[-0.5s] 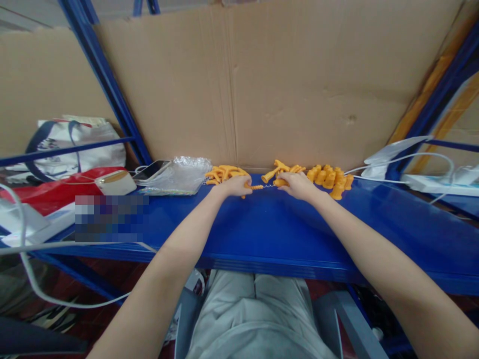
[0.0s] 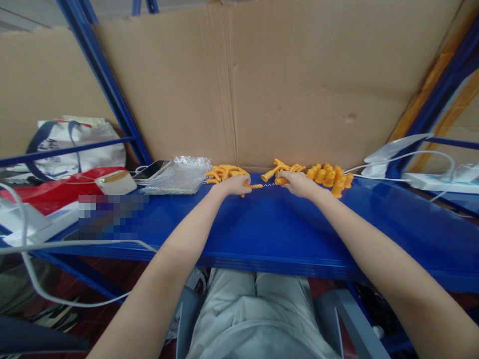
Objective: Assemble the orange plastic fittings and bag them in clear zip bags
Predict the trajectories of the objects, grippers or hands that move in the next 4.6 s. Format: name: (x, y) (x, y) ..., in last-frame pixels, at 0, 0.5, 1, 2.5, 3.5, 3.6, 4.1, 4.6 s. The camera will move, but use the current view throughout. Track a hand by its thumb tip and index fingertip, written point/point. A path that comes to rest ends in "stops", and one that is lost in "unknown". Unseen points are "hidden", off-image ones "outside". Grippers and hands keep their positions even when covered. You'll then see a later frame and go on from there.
left hand: (248, 190)/(249, 188) (251, 186)/(253, 181) (260, 185)/(255, 179) (257, 181)/(252, 175) stops
right hand: (284, 184)/(277, 181) (274, 185)/(268, 178) (272, 187)/(265, 180) (276, 177)/(274, 179) (279, 183)/(276, 176) (278, 182)/(276, 178) (278, 175)/(280, 181) (276, 180)/(275, 179)

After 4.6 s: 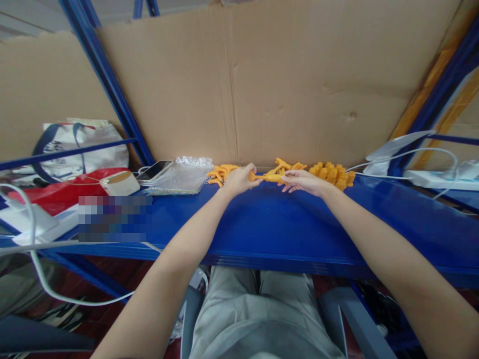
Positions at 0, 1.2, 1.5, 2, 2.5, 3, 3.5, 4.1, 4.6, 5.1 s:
orange T-handle corkscrew: (255, 177) (255, 176) (259, 173) (277, 155) (282, 162) (279, 160) (283, 162) (282, 162) (272, 166) (273, 165)
orange flared plastic sleeve: (275, 177) (277, 176) (281, 170) (294, 159) (291, 170) hidden hidden hidden hidden hidden
left hand: (259, 180)/(253, 173) (260, 179)/(254, 171) (249, 169)/(247, 162) (244, 183)/(246, 179) (243, 180)/(245, 179) (244, 180)/(246, 178) (242, 180)/(245, 178) (242, 180)/(245, 179) (241, 180)/(243, 180) (242, 180)/(241, 176)
right hand: (278, 179)/(276, 178) (279, 174)/(278, 176) (283, 167)/(286, 167) (290, 161)/(299, 158) (287, 174)/(285, 167) (276, 173)/(270, 170) (271, 177)/(265, 173) (270, 180)/(262, 172) (269, 179)/(263, 174) (271, 179)/(265, 176)

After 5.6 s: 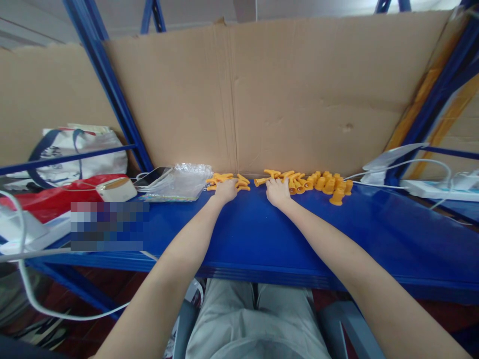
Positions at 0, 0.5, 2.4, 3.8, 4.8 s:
orange T-handle corkscrew: hidden (233, 180) (247, 195) (251, 183) (255, 184)
orange flared plastic sleeve: (338, 196) (338, 196) (329, 198) (290, 188) (285, 189)
left hand: (237, 187)/(238, 184) (234, 178)/(233, 175) (251, 191)/(248, 190) (255, 188)/(257, 189) (250, 186)/(255, 187)
right hand: (269, 186)/(265, 183) (269, 184)/(264, 179) (313, 191)/(322, 191) (290, 192)/(285, 185) (282, 192)/(277, 186)

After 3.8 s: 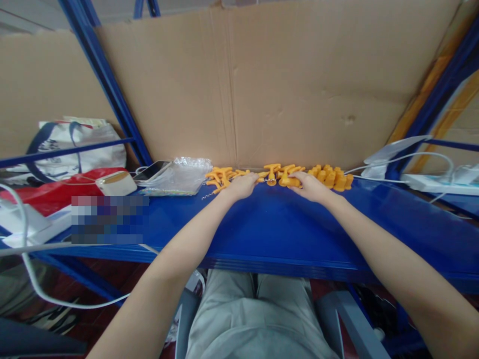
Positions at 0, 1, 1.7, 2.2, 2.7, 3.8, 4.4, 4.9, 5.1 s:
orange T-handle corkscrew: (251, 177) (255, 178) (262, 180) stops
orange flared plastic sleeve: (290, 182) (285, 182) (285, 181) (282, 178) stops
left hand: (255, 182)/(257, 183) (250, 181)/(255, 181) (265, 182)/(265, 181) (263, 182)/(262, 181) (263, 181)/(263, 180) (264, 180)/(262, 180) (266, 181)/(263, 181) (264, 181)/(262, 181) (263, 176)/(265, 170)
right hand: (290, 186)/(285, 179) (282, 186)/(277, 180) (282, 184)/(276, 177) (283, 185)/(279, 171) (282, 176)/(283, 175) (282, 178)/(286, 180) (286, 172)/(283, 183) (284, 180)/(283, 178) (284, 178)/(287, 174)

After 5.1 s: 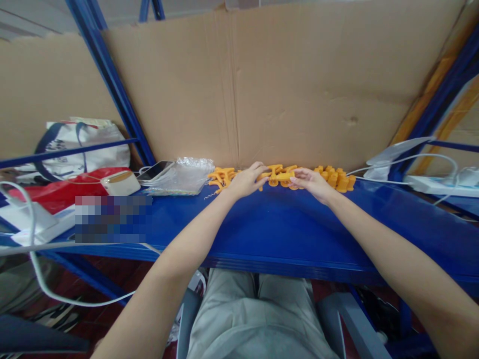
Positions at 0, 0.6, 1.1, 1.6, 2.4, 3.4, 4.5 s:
orange T-handle corkscrew: (263, 177) (282, 165) (283, 165) (284, 164) (281, 160) hidden hidden
orange flared plastic sleeve: (285, 177) (299, 171) (300, 171) (301, 170) (295, 166) hidden hidden
left hand: (265, 176)/(267, 170) (242, 188)/(247, 186) (253, 182)/(264, 173) (262, 179)/(263, 181) (246, 182)/(252, 179) (240, 179)/(243, 175) (243, 171)/(242, 175)
right hand: (287, 178)/(289, 174) (297, 175)/(294, 167) (296, 176)/(295, 167) (295, 173)/(297, 165) (289, 169)/(289, 161) (261, 182)/(260, 175) (277, 161)/(275, 161)

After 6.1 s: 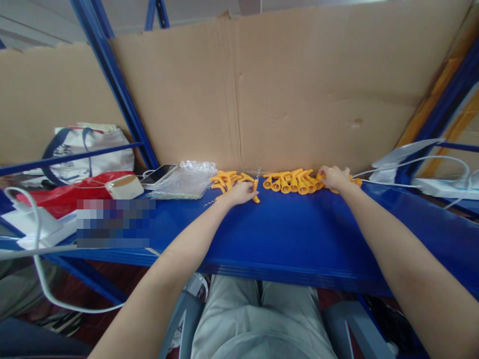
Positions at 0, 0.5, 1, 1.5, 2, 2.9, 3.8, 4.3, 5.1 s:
orange T-handle corkscrew: (254, 190) (254, 190) (254, 182) (255, 184) stops
orange flared plastic sleeve: (323, 175) (323, 164) (317, 195) (298, 184) (295, 183) (288, 184) (284, 184) stops
left hand: (257, 192)/(252, 194) (256, 190)/(252, 193) (255, 184)/(256, 184) (258, 186)/(257, 183) (258, 187)/(257, 184) (267, 185)/(266, 178) (266, 186)/(262, 181) stops
right hand: (321, 179)/(318, 177) (318, 167)/(320, 157) (311, 198)/(319, 197) (295, 187)/(289, 181) (294, 186)/(286, 179) (290, 188)/(280, 179) (288, 181)/(286, 177) (288, 182)/(291, 184) (286, 182)/(289, 188)

